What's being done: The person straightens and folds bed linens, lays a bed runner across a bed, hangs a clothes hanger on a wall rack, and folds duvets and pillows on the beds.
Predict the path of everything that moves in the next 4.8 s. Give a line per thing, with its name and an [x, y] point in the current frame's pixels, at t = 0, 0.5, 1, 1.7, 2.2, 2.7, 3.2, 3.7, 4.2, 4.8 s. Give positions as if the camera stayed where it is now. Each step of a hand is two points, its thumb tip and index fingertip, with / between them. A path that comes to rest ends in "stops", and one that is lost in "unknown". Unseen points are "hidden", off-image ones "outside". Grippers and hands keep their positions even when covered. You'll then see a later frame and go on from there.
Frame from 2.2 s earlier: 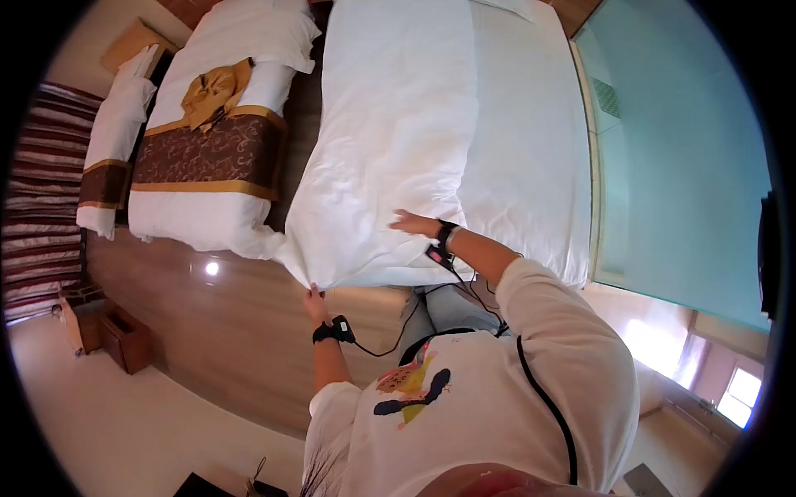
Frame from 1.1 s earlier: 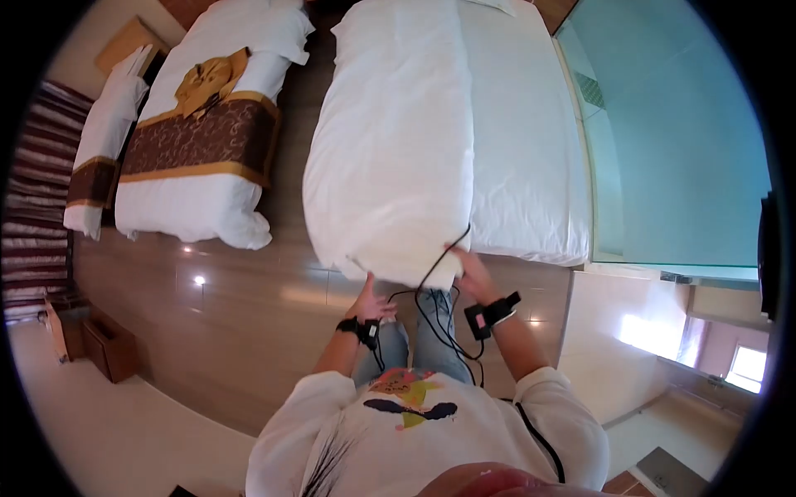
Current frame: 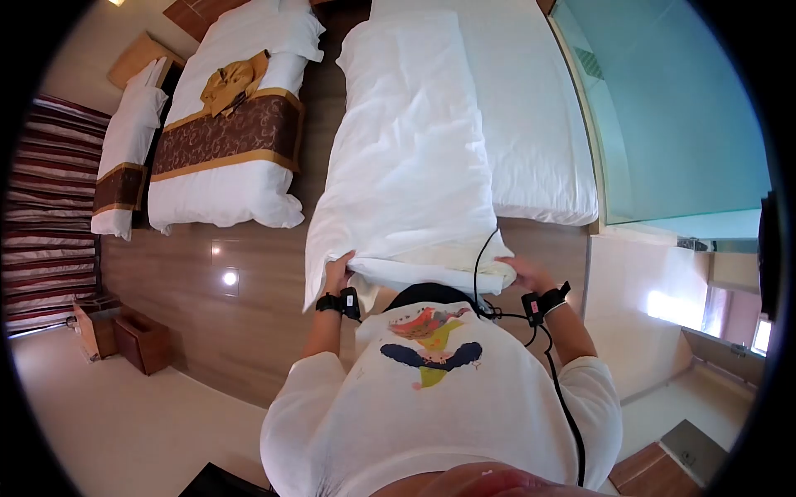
white duvet: [404, 168] [403, 14] [407, 70] [407, 70] [407, 70] [407, 70] [421, 65] [419, 81] [422, 58] outside
left hand: [352, 248]/[351, 248] outside [297, 49]/[305, 49] [262, 81]/[267, 83] [332, 42]/[332, 48] [386, 44]/[392, 44] [421, 4]/outside [401, 25]/[398, 30] [385, 21]/[387, 25] outside
right hand: [500, 253]/[494, 257] outside [569, 57]/[561, 54] [402, 98]/[401, 99] [433, 118]/[431, 120] [408, 99]/[408, 104] [404, 102]/[409, 120] [406, 95]/[405, 115] [399, 48]/[405, 55] outside

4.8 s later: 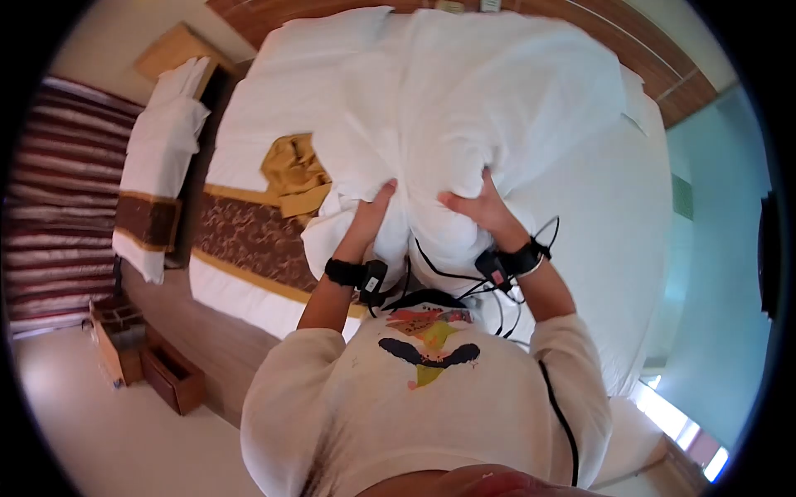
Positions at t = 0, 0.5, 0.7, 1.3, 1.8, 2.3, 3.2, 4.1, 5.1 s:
white duvet: [454, 130] [258, 218] [287, 262] stops
left hand: [393, 181]/[396, 173] [234, 258]/[232, 255] [240, 260]/[245, 256] [434, 273]/[439, 278] [545, 398]/[545, 399] [606, 365]/[606, 367] [580, 410]/[580, 413] [592, 414]/[592, 415] outside
right hand: [442, 191]/[454, 158] [257, 251]/[251, 228] [339, 235]/[332, 228] [546, 493]/[548, 486] outside [615, 485]/[616, 482] [641, 403]/[639, 402] [631, 404]/[630, 404] [672, 394]/[669, 393]

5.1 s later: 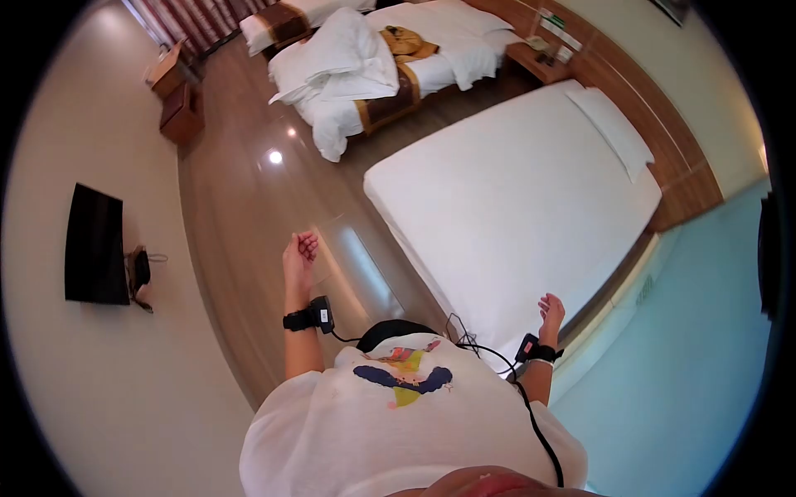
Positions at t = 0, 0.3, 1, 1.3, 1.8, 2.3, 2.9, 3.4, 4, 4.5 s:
white duvet: [338, 62] [338, 62] [338, 62] [338, 62] [338, 62] [334, 58] [334, 67] [328, 56] outside [454, 79]
left hand: [295, 233]/[310, 233] [253, 235]/[264, 233] [225, 130]/[231, 128] [229, 96]/[235, 94] [268, 75]/[271, 78] [305, 61]/[301, 70] [300, 67]/[301, 75] [301, 67]/[305, 73] [310, 15]/[319, 14] [419, 70]/[437, 72]
right hand: [550, 294]/[546, 291] [483, 188]/[479, 189] [413, 92]/[411, 95] [441, 83]/[442, 86] [362, 56]/[367, 59] [345, 67]/[358, 69] [343, 60]/[349, 65] [318, 55]/[320, 55] outside [403, 205]/[410, 212]

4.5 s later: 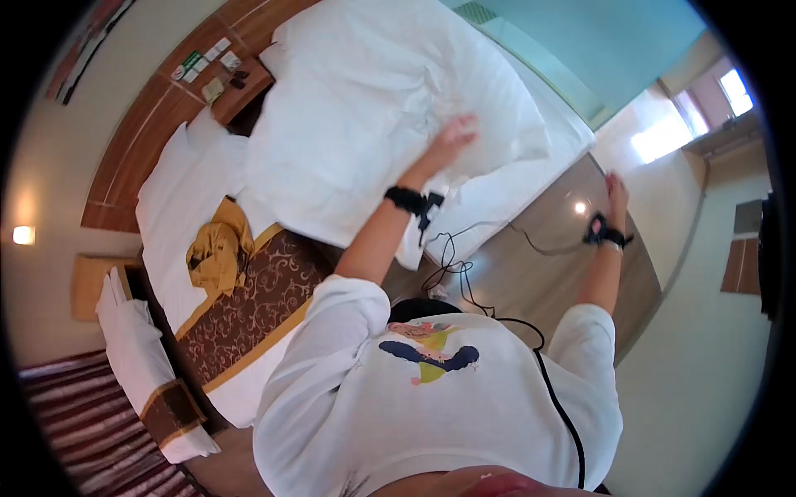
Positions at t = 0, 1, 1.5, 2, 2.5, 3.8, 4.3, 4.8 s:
white duvet: [386, 124] [415, 107] [417, 108] [402, 106] [415, 117] [417, 91] [512, 101] [456, 87]
left hand: [470, 133]/[467, 114] [345, 152]/[333, 167] [351, 140]/[356, 145] [389, 126]/[394, 125] [334, 155]/[327, 162] [416, 95]/[420, 88] [319, 130]/[325, 128] [369, 131]/[366, 136]
right hand: [612, 172]/[608, 170] [410, 182]/[408, 182] [422, 211]/[421, 215] [396, 142]/[408, 131] [404, 168]/[413, 158] [440, 114]/[445, 107] [621, 91]/[623, 81] [485, 140]/[491, 134]

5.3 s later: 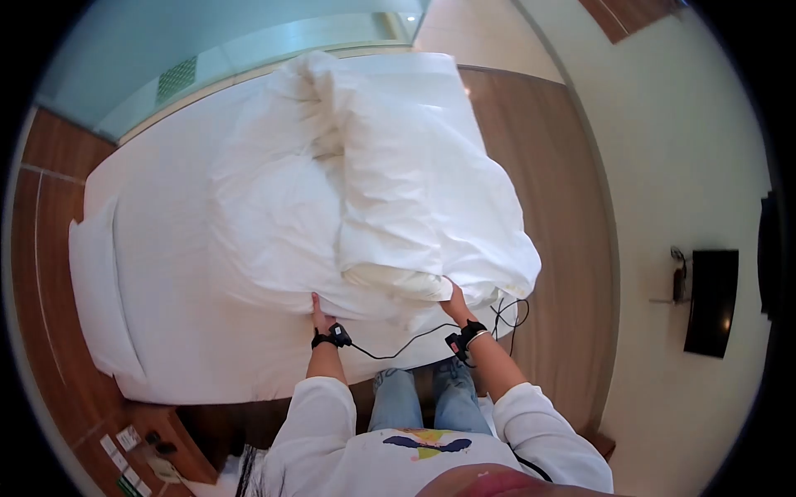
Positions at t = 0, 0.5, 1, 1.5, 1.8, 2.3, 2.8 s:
white duvet: [367, 199] [387, 244] outside [357, 475] [329, 247] [329, 247] [422, 306]
left hand: [313, 291]/[323, 288] [303, 263]/[298, 251] unknown
right hand: [436, 287]/[438, 274] [523, 252]/[522, 237] [749, 277]/[741, 260] [672, 257]/[668, 251] [602, 338]/[601, 330] [625, 410]/[624, 404] [616, 387]/[614, 385]

